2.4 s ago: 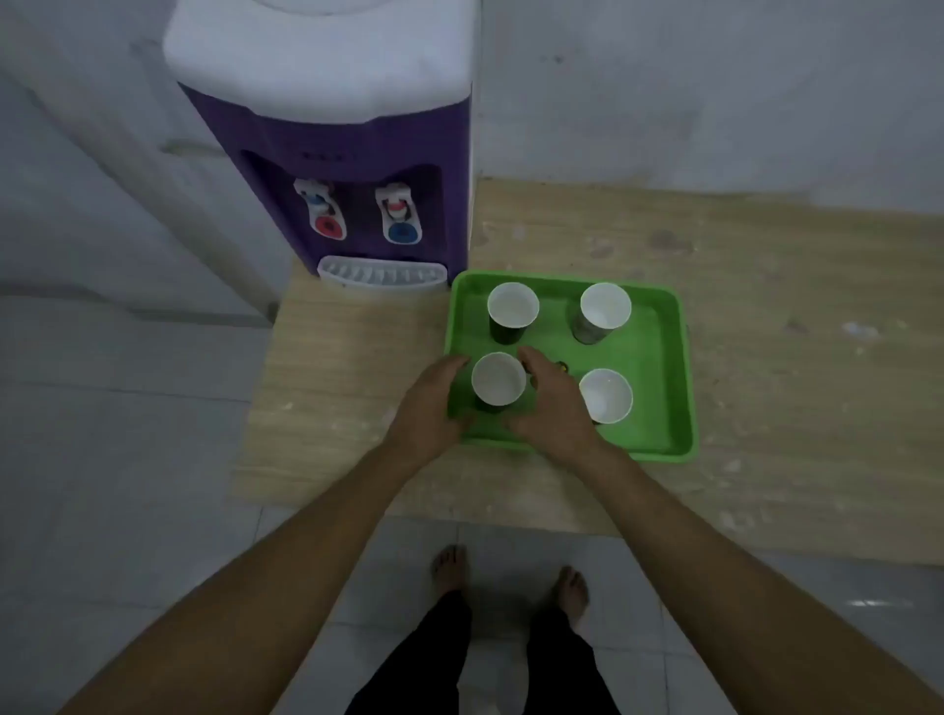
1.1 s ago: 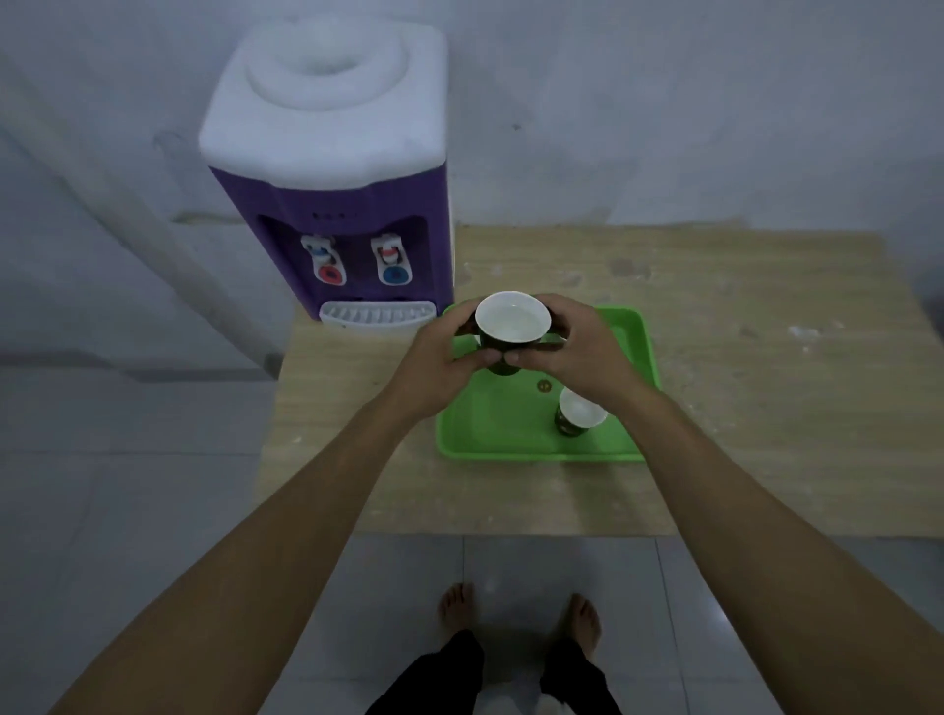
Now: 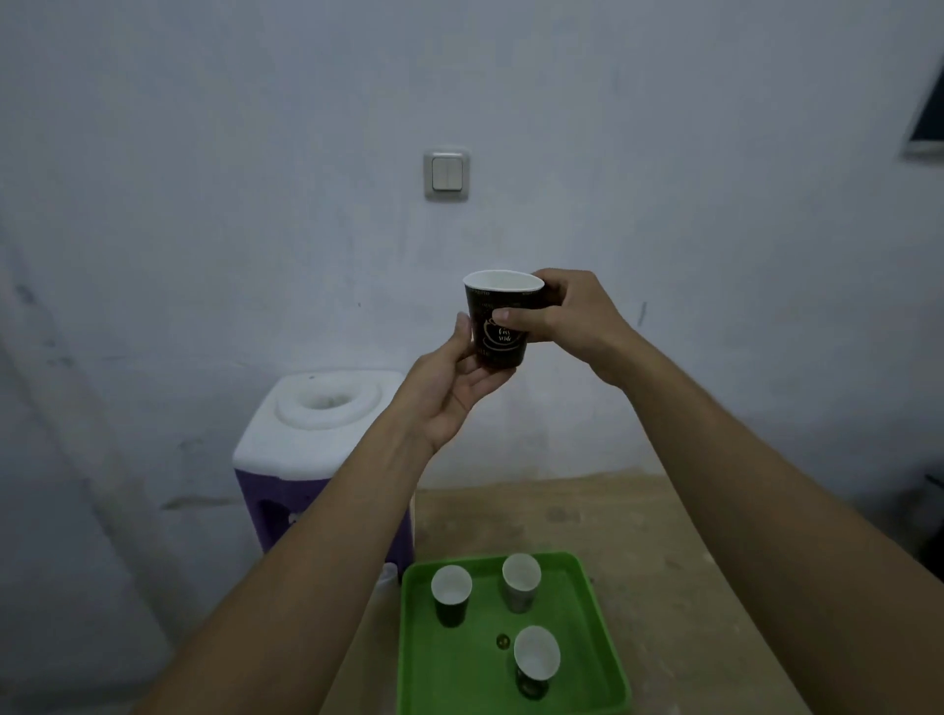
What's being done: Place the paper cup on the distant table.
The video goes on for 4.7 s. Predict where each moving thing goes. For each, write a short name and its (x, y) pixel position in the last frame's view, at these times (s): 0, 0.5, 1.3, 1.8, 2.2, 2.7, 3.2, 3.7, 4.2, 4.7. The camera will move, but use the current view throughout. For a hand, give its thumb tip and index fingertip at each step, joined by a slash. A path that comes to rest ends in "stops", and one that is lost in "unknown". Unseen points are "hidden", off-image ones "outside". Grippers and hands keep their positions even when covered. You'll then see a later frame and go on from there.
dark paper cup with round logo: (501, 317) (534, 272) (910, 309) outside outside outside outside outside outside outside
left hand: (468, 318)/(496, 334) (506, 273)/(527, 293) (862, 306)/(868, 331) outside outside outside outside outside outside outside
right hand: (500, 320)/(507, 297) (525, 269)/(536, 243) (910, 308)/(911, 279) outside outside outside outside outside outside outside

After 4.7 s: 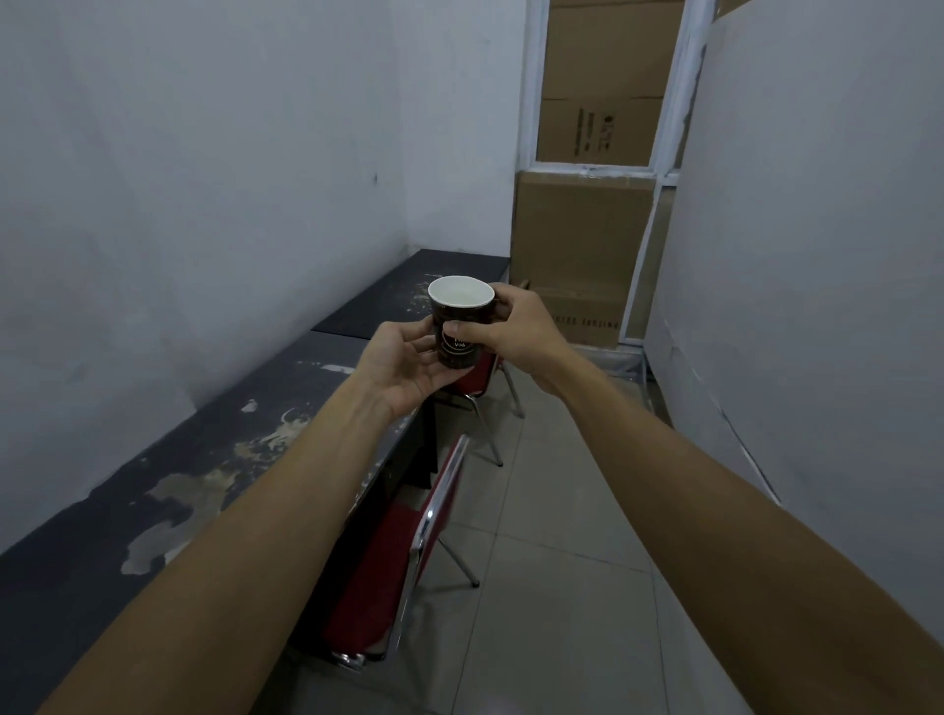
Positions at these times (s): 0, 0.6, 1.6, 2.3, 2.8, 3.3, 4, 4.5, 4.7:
dark paper cup with round logo: (460, 318) (437, 283) (269, 335) (182, 421) (174, 482) (166, 507) stops
left hand: (444, 328)/(462, 336) (426, 294)/(438, 294) (293, 362)/(267, 345) (212, 431)/(173, 424) (195, 496)/(160, 491) (178, 526)/(148, 517) (176, 540)/(141, 533) (150, 521)/(133, 522) (145, 516)/(133, 515)
right hand: (450, 330)/(464, 294) (436, 292)/(436, 269) (274, 344)/(266, 326) (200, 429)/(183, 410) (192, 487)/(170, 471) (185, 509)/(161, 494) (189, 517)/(166, 498) (199, 477)/(190, 467) (207, 476)/(199, 467)

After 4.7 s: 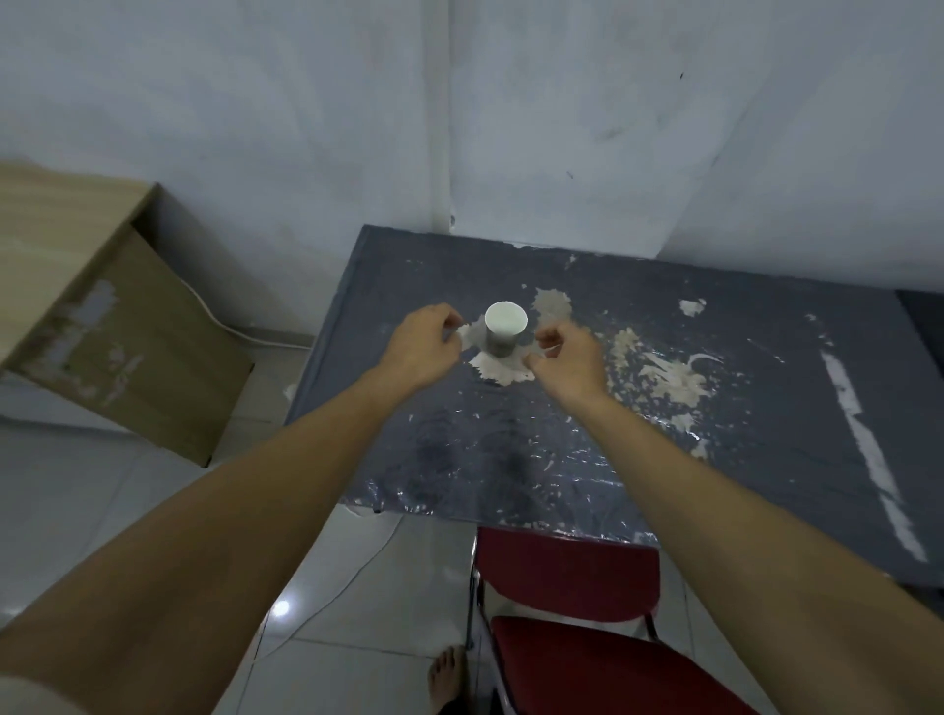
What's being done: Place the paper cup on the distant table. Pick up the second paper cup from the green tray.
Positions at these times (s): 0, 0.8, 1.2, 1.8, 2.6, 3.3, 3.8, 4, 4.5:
left hand: (451, 335)/(455, 321) (392, 428)/(388, 407) (294, 544)/(295, 507) outside outside outside outside outside outside
right hand: (527, 357)/(536, 340) (511, 467)/(521, 441) (422, 559)/(440, 520) outside/(17, 588) outside outside outside outside outside

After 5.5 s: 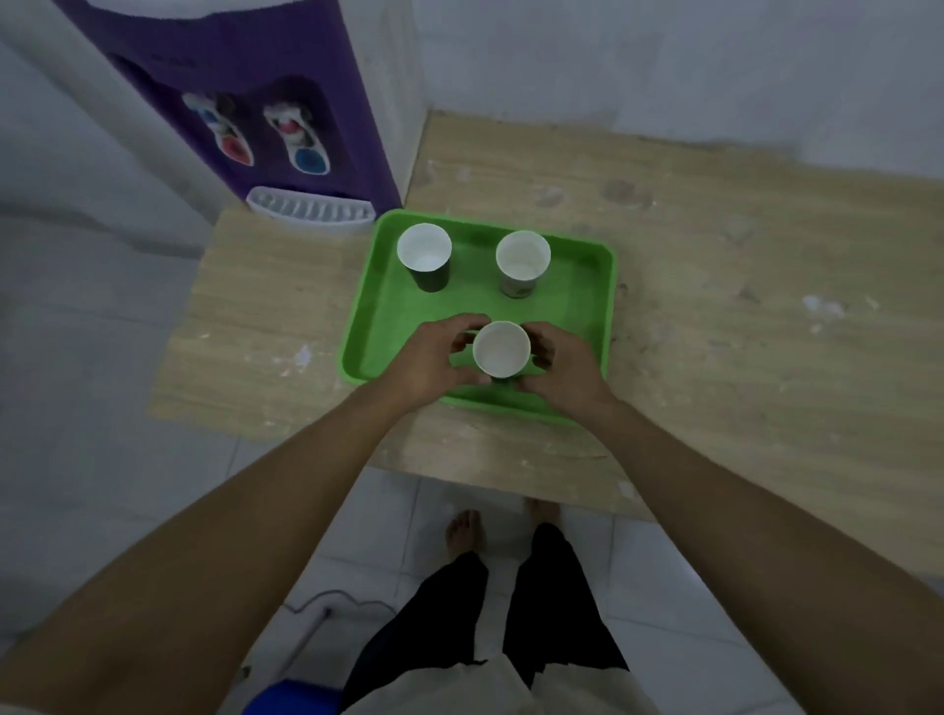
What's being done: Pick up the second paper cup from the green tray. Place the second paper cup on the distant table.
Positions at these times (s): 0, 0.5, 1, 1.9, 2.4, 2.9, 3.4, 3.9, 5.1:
dark paper cup with coffee lettering: (501, 354) (502, 350) (526, 323) outside hidden hidden hidden hidden hidden
left hand: (485, 389)/(482, 326) (483, 381)/(494, 331) (508, 355)/(520, 298) outside unknown
right hand: (512, 389)/(522, 337) (494, 381)/(510, 335) (512, 363)/(528, 309) outside unknown

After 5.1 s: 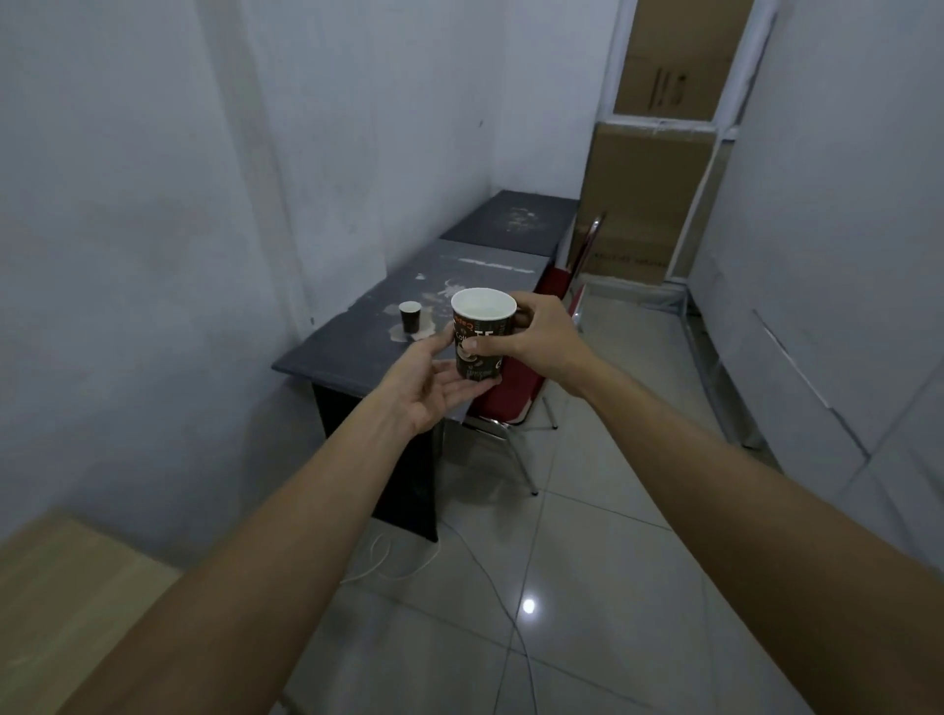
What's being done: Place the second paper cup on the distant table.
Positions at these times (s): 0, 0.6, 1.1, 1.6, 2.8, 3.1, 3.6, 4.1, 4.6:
dark paper cup with coffee lettering: (482, 333) (561, 261) (616, 241) (682, 208) (621, 177) (604, 171) (576, 179) (536, 186) (495, 207)
left hand: (467, 328)/(475, 362) (550, 256)/(555, 281) (606, 235)/(609, 261) (677, 201)/(673, 229) (617, 171)/(616, 183) (601, 163)/(598, 175) (573, 172)/(569, 186) (533, 180)/(531, 190) (506, 221)/(494, 213)
right hand: (469, 345)/(480, 305) (551, 265)/(565, 245) (607, 242)/(619, 226) (678, 207)/(685, 195) (622, 178)/(619, 169) (606, 173)/(600, 164) (582, 181)/(571, 173) (543, 191)/(532, 182) (504, 212)/(490, 204)

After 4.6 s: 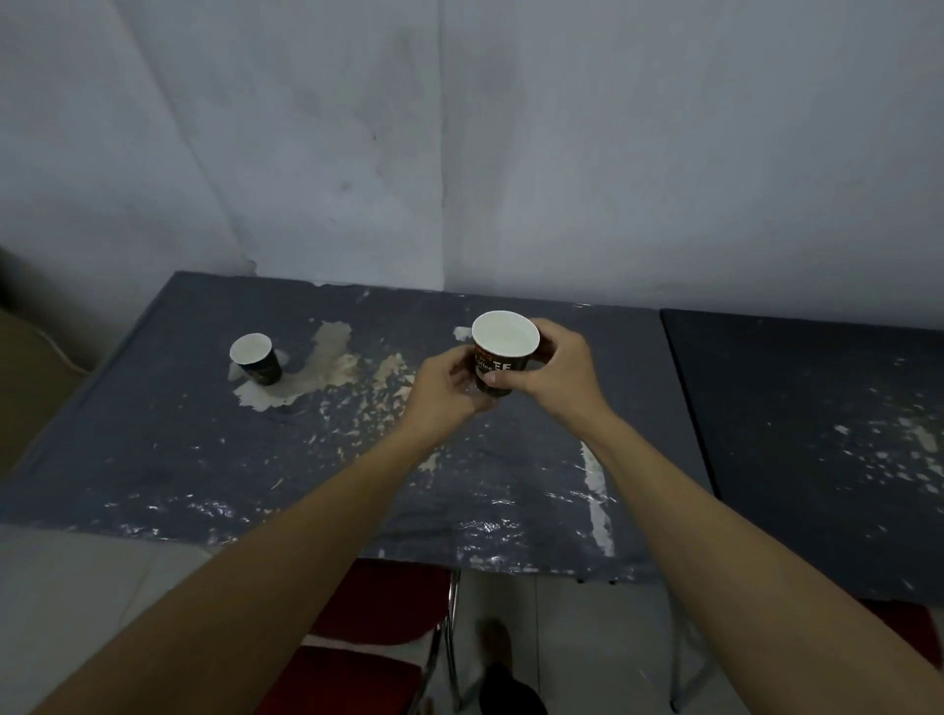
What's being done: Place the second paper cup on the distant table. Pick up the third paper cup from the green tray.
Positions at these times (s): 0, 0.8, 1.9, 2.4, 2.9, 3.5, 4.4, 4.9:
dark paper cup with coffee lettering: (503, 351) (459, 362) (456, 373) (456, 373) (456, 373) hidden hidden hidden
left hand: (492, 406)/(492, 360) (463, 387)/(450, 361) (416, 388)/(414, 367) (294, 423)/(285, 415) outside outside outside outside
right hand: (487, 380)/(509, 332) (452, 378)/(461, 347) (461, 367)/(471, 331) (349, 424)/(351, 397) (59, 676)/(55, 645) outside outside outside

